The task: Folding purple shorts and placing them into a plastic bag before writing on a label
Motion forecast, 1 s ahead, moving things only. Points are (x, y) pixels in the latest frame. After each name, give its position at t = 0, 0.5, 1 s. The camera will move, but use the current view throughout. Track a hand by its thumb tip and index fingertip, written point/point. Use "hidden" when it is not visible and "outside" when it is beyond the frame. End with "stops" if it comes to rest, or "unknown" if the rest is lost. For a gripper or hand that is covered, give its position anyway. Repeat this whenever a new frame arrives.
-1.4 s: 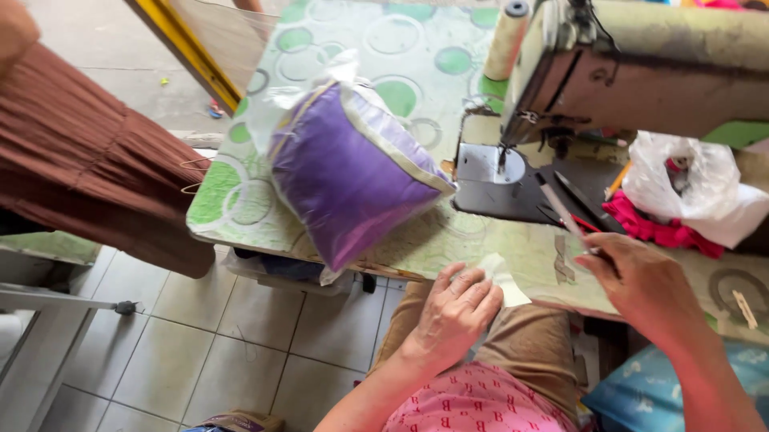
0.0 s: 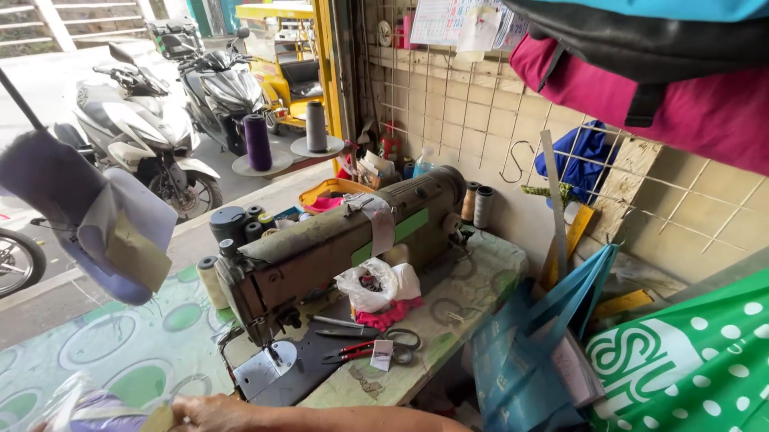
purple shorts in clear plastic bag: (96, 415) (96, 415) outside
pale yellow paper label: (160, 420) (181, 417) hidden
right hand: (171, 424)/(179, 429) (191, 416)/(185, 396) outside

